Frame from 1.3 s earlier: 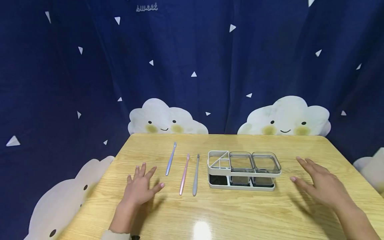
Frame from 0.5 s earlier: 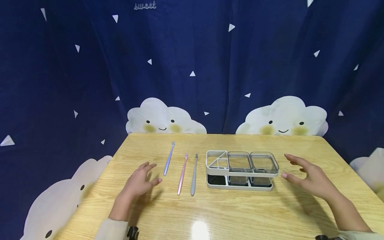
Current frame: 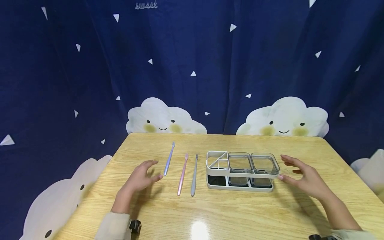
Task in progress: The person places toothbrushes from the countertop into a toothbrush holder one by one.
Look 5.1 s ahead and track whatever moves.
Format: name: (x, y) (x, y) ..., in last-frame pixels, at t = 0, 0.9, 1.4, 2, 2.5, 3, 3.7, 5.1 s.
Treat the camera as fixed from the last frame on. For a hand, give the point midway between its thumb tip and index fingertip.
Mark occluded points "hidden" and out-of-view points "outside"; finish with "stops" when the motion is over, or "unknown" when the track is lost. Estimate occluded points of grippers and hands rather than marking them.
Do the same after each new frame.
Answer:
left hand: (161, 168) (165, 164) (165, 162) (166, 160) (166, 158) (167, 155) (169, 154) (171, 156)
right hand: (281, 165) (273, 162) (272, 161) (269, 162) stops

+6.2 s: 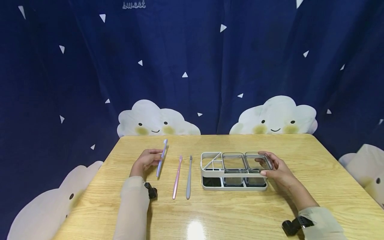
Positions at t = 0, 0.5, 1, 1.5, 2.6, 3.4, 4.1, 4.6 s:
blue toothbrush: (162, 159) (162, 155) (164, 152) (171, 146) (177, 145) (188, 142) (204, 143) (208, 148)
left hand: (164, 154) (163, 151) (166, 147) (172, 143) (180, 141) (189, 140) (205, 141) (210, 146)

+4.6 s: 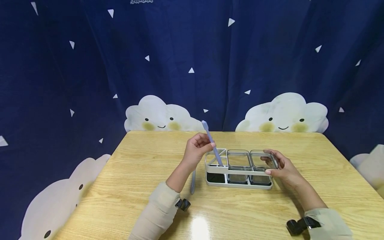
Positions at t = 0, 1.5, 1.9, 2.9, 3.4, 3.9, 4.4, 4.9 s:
blue toothbrush: (213, 145) (219, 157) stops
left hand: (215, 142) (220, 153) (220, 154) (206, 152) (198, 157) (191, 157) (188, 157) (185, 159)

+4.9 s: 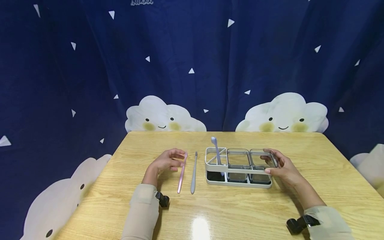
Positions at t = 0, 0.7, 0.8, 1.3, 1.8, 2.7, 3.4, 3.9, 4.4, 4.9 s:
pink toothbrush: (182, 173) (182, 173) (182, 173) (182, 172) (181, 172) (179, 165) (181, 162) (184, 156) (187, 150) (190, 146)
left hand: (185, 159) (184, 164) (184, 165) (186, 167) (186, 166) (182, 160) (183, 156) (186, 151) (190, 146) (191, 142)

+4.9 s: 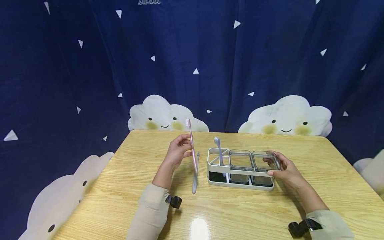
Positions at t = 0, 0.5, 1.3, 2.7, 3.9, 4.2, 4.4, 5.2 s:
pink toothbrush: (193, 146) (196, 141) (206, 138) (218, 151) (220, 159) stops
left hand: (194, 142) (198, 137) (207, 136) (219, 147) (220, 153) (216, 152) (212, 152) (204, 158)

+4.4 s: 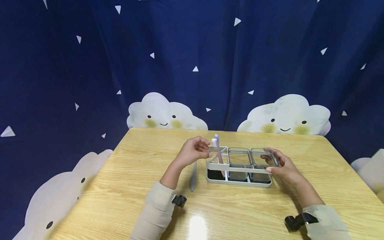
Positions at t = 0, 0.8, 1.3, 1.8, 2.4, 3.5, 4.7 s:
left hand: (211, 150) (203, 156) (199, 157) (198, 158) (198, 161) (197, 162) (194, 156)

